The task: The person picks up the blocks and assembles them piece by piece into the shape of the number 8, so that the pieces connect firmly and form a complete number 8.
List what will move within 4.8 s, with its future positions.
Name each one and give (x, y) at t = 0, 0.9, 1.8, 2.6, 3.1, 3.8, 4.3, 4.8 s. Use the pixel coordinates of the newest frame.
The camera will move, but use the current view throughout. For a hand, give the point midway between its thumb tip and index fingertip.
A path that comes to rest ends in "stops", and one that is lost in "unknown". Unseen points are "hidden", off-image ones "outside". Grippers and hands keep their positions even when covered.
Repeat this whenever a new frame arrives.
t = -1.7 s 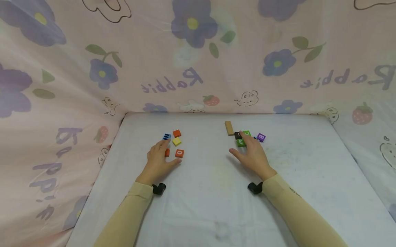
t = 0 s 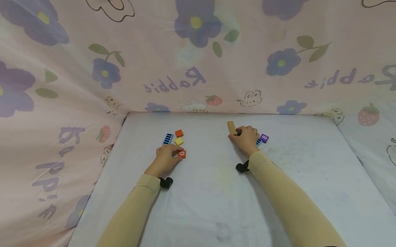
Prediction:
long plain wooden block: (232, 128) (225, 134) (215, 154) (214, 157) stops
orange tile with white O: (182, 154) (188, 153) (197, 162) (196, 151) (200, 151) stops
left hand: (184, 155) (191, 155) (200, 164) (199, 153) (203, 152) (188, 149) (170, 151) (169, 154)
right hand: (235, 133) (233, 139) (223, 156) stops

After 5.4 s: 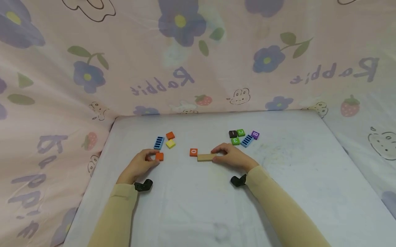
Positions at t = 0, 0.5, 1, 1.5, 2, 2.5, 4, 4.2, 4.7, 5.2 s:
plain orange tile: (160, 156) (160, 157) (164, 160) (181, 166) (193, 166) stops
left hand: (159, 158) (159, 159) (165, 163) (182, 169) (194, 168) (196, 167) (193, 152) stops
right hand: (214, 157) (215, 158) (215, 157) (215, 157) (215, 157) (214, 157) (215, 157) (215, 157) (216, 156) (238, 142)

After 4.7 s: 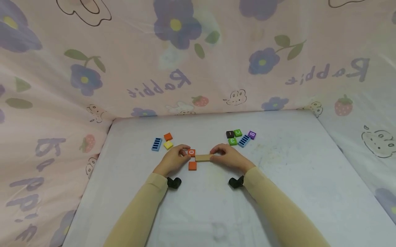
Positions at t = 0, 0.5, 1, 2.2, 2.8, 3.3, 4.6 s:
green tile with white 3: (232, 141) (232, 141) (232, 141) (217, 149) stops
right hand: (213, 156) (235, 142) (236, 141) (220, 151) (219, 152) (219, 151) (240, 133)

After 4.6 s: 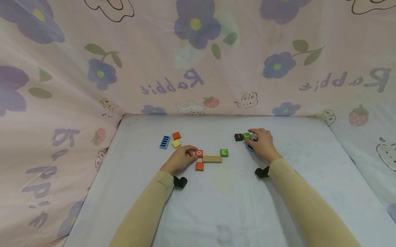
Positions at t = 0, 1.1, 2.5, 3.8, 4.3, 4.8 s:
green tile with white C: (247, 136) (248, 135) (226, 165) stops
left hand: (199, 155) (199, 154) (199, 155) (199, 155) (185, 147) (176, 146)
right hand: (249, 136) (247, 136) (226, 167) stops

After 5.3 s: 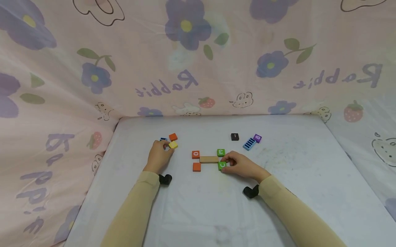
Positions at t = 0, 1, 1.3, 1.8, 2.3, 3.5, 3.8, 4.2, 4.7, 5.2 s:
yellow tile: (173, 145) (195, 145) stops
dark brown tile with white mark: (235, 137) (235, 137) (235, 137) (235, 137) (235, 137) (235, 137) (234, 137) (235, 137) (227, 138) (222, 142)
left hand: (172, 148) (195, 146) stops
right hand: (224, 167) (224, 167) (224, 166) (224, 167) (224, 166) (240, 139) (239, 137) (239, 138) (232, 139) (226, 142)

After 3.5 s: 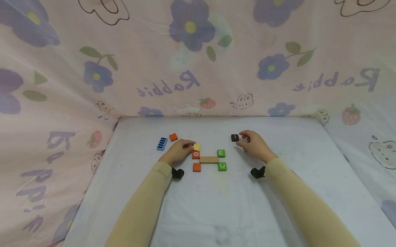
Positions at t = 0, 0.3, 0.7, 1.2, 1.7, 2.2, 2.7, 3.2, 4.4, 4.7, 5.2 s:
dark brown tile with white mark: (235, 137) (234, 138) (235, 138) (228, 138) (222, 142) (217, 144) stops
right hand: (240, 139) (239, 138) (239, 139) (232, 140) (226, 143) (221, 142) (221, 144) (221, 144) (234, 138) (247, 141) (249, 144)

